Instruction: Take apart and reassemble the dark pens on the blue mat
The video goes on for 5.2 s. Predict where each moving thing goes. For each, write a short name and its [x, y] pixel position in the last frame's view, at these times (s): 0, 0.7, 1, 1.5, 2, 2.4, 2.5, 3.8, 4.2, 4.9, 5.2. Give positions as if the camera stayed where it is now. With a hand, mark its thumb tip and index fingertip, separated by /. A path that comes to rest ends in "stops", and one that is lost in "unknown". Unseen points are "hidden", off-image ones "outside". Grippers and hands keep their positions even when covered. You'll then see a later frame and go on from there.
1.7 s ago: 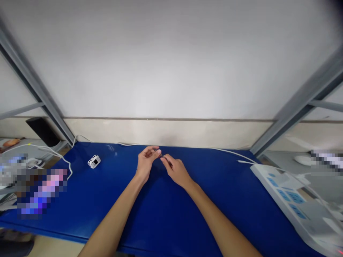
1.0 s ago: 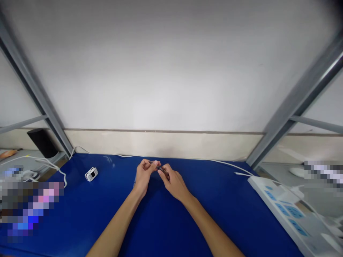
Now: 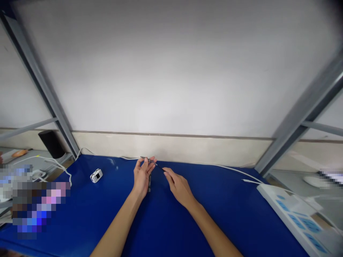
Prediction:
dark retractable pen: [148, 160] [148, 159] [147, 159] [146, 159] [161, 167] [163, 170] [162, 169] [169, 164] [189, 171] [192, 178] [189, 174]
left hand: [147, 158]/[147, 160] [147, 158]/[146, 158] [145, 158]/[144, 158] [144, 158]/[144, 157] [160, 165]/[161, 164] [161, 166]/[161, 162] [161, 167]/[160, 159] [161, 167]/[159, 164] [152, 161]/[152, 160] [145, 169]/[142, 166] [145, 170]/[142, 168]
right hand: [167, 174]/[162, 169] [166, 174]/[162, 170] [166, 174]/[163, 171] [165, 175]/[166, 172] [167, 174]/[165, 172] [166, 174]/[167, 175] [167, 174]/[166, 175] [177, 164]/[175, 163] [197, 158]/[191, 163] [202, 162]/[197, 170] [196, 159]/[189, 164]

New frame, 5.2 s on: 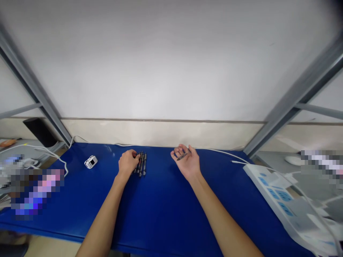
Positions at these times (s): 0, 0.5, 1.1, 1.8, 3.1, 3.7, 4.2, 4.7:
dark retractable pen: [182, 156] [160, 159] [159, 167] stops
dark pen with red refill: hidden [134, 165] [148, 150] [155, 155] [155, 154] [146, 148] stops
left hand: [140, 155]/[138, 154] [139, 151]/[138, 148] [138, 143]/[138, 139] [153, 150]/[152, 149] [151, 149]/[148, 152] [141, 144]/[140, 146] [146, 146]/[146, 145] [141, 144]/[142, 143]
right hand: [190, 143]/[183, 147] [155, 165]/[157, 158] [154, 166]/[155, 157] [159, 159]/[156, 160] [161, 158]/[159, 157] [162, 158]/[156, 152] [161, 159]/[156, 153] [160, 158]/[160, 156]

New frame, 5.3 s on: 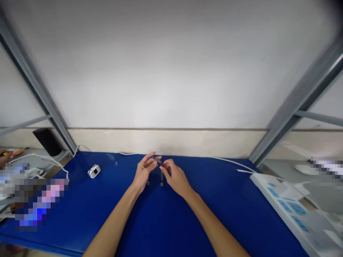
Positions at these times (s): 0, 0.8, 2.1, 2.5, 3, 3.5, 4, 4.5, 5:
dark pen with red refill: [159, 161] [157, 162] [168, 162] [180, 165] [191, 170] [191, 168] [171, 164] [164, 173] [166, 175]
dark retractable pen: hidden hidden hidden hidden hidden hidden [138, 170] [137, 155] [142, 157]
left hand: [157, 161]/[156, 154] [155, 160]/[152, 151] [161, 164]/[160, 165] [157, 163]/[153, 154] [144, 163]/[141, 158] [144, 163]/[141, 160] [145, 160]/[142, 162] [131, 149]/[132, 147] [136, 150]/[138, 149]
right hand: [163, 167]/[163, 165] [163, 167]/[163, 167] [177, 155]/[175, 158] [184, 152]/[182, 155] [198, 155]/[196, 163] [196, 151]/[191, 159] [166, 164]/[165, 160] [158, 180]/[160, 165] [160, 175]/[163, 165]

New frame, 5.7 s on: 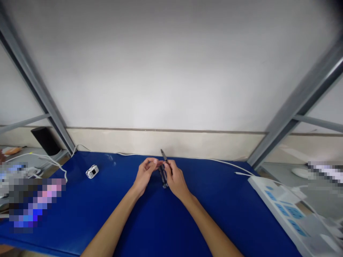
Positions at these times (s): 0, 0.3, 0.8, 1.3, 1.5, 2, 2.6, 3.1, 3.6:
dark retractable pen: [166, 159] [166, 158] [158, 165] [158, 165] [159, 166] [157, 164] [156, 165] [147, 160] [145, 159]
left hand: [157, 161]/[158, 161] [160, 164]/[161, 158] [156, 162]/[154, 159] [156, 162]/[156, 159] [156, 162]/[155, 163] [155, 161]/[153, 165] [153, 160]/[152, 163] [145, 156]/[145, 158] [145, 156]/[145, 158]
right hand: [166, 165]/[163, 164] [167, 164]/[165, 166] [160, 169]/[159, 172] [163, 168]/[160, 170] [161, 169]/[161, 168] [162, 169]/[162, 169] [162, 168]/[162, 167] [166, 168]/[159, 162] [164, 168]/[160, 161]

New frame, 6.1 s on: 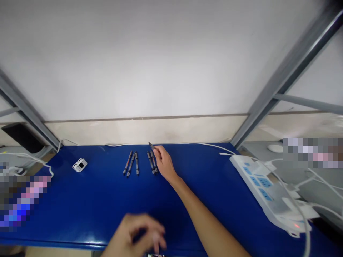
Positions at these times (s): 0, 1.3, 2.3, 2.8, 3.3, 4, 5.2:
dark retractable pen: [153, 148] [160, 146] [173, 154] [169, 153] [156, 150] [155, 161] hidden
dark pen with red refill: [128, 163] hidden hidden hidden [129, 163] [128, 147] [142, 154]
right hand: [155, 151]/[153, 150] [160, 145]/[159, 142] [188, 143]/[181, 154] [182, 140]/[177, 151] [157, 152]/[153, 149] [147, 163]/[148, 153] [147, 158]/[147, 161]

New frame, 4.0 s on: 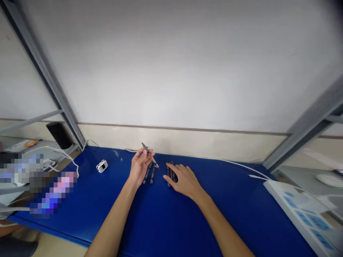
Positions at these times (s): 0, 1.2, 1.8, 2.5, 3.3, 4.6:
dark retractable pen: [175, 173] hidden hidden [174, 182] stops
dark pen with red refill: [150, 155] [164, 164] [164, 164] [156, 159] [155, 158] [165, 162]
left hand: [146, 151]/[148, 148] [163, 159]/[161, 156] [161, 159]/[160, 162] [153, 154]/[153, 156] [154, 154]/[154, 155] [164, 162]/[161, 152]
right hand: [167, 175]/[168, 164] [169, 170]/[168, 172] [170, 169]/[169, 167] [172, 169]/[166, 163] [171, 168]/[168, 160] [170, 169]/[170, 168]

